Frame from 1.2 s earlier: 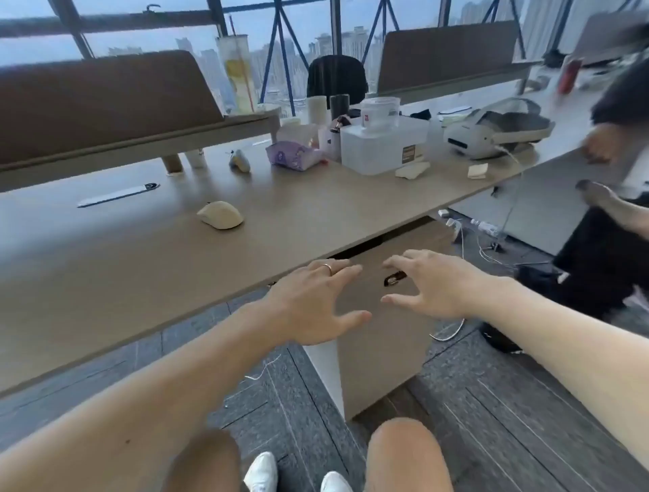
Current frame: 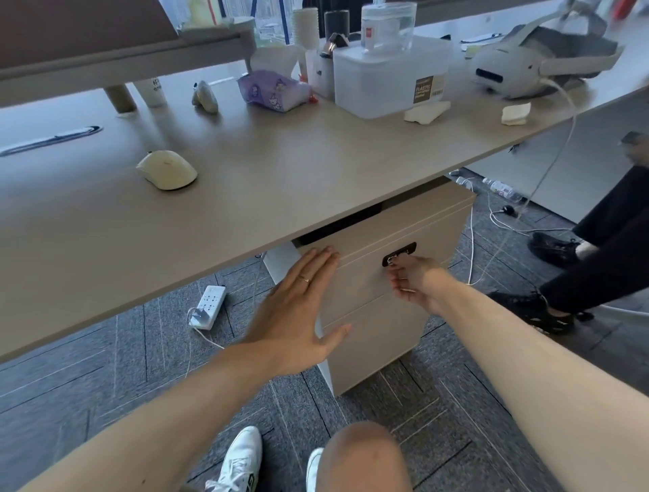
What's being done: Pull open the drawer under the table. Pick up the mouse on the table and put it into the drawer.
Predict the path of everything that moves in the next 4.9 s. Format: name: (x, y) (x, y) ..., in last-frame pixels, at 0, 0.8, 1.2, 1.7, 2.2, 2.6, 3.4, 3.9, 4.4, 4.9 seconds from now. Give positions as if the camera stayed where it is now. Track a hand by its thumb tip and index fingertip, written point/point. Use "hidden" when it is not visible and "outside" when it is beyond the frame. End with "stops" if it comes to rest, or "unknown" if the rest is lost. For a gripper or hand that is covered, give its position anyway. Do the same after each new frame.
cream computer mouse: (167, 169) (167, 169) (167, 169) (167, 169) (167, 169) (167, 169) (167, 169) (166, 172) (274, 194) (465, 221)
beige drawer with black lock: (398, 259) (429, 296) (451, 317) (454, 319) (444, 325) stops
left hand: (354, 320)/(336, 247) (367, 313)/(336, 247) (372, 317)/(338, 250) (375, 323)/(338, 252) (389, 294)/(375, 225) (228, 254)/(202, 194) (154, 235)/(138, 201) (156, 227)/(137, 194) (153, 227)/(134, 199) (360, 322)/(365, 257)
right hand: (395, 261)/(392, 268) (457, 322)/(449, 332) (500, 364)/(488, 374) (506, 372)/(493, 381) (529, 333)/(534, 339) (359, 264)/(377, 210) (141, 188)/(154, 147) (158, 186)/(146, 157) (272, 215)/(253, 184) (458, 247)/(448, 200)

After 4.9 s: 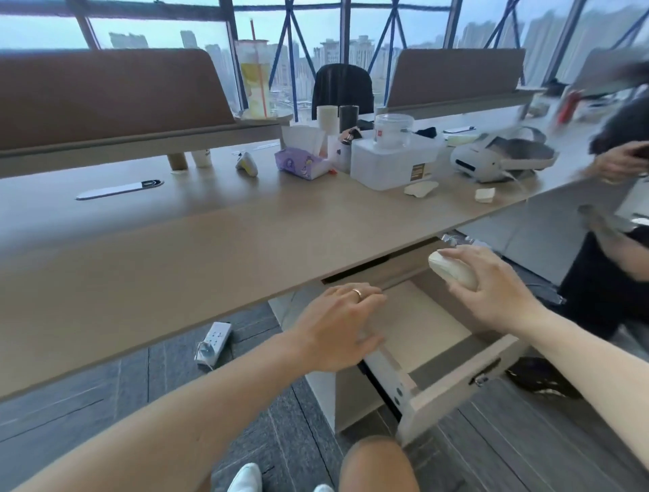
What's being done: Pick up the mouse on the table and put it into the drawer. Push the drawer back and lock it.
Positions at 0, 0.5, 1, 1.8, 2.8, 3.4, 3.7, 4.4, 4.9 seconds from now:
cream computer mouse: (453, 269) (467, 296) (428, 308) (413, 318) (394, 292) (394, 292) (394, 292) hidden hidden
beige drawer with black lock: (446, 355) (446, 355) (446, 355) (446, 355) (455, 353) (424, 323) (414, 313) (402, 300) (399, 300)
left hand: (386, 333)/(387, 290) (407, 352)/(382, 288) (405, 352)/(384, 302) (396, 350)/(377, 318) (411, 337)/(363, 280) (396, 336)/(368, 285) (372, 322)/(365, 291) (340, 311)/(361, 290) (338, 314)/(361, 291)
right hand: (449, 286)/(442, 255) (465, 312)/(455, 288) (429, 326)/(417, 303) (415, 334)/(406, 308) (472, 345)/(474, 341) (430, 307)/(435, 307) (414, 294)/(419, 295) (409, 282)/(401, 283) (405, 283)/(402, 285)

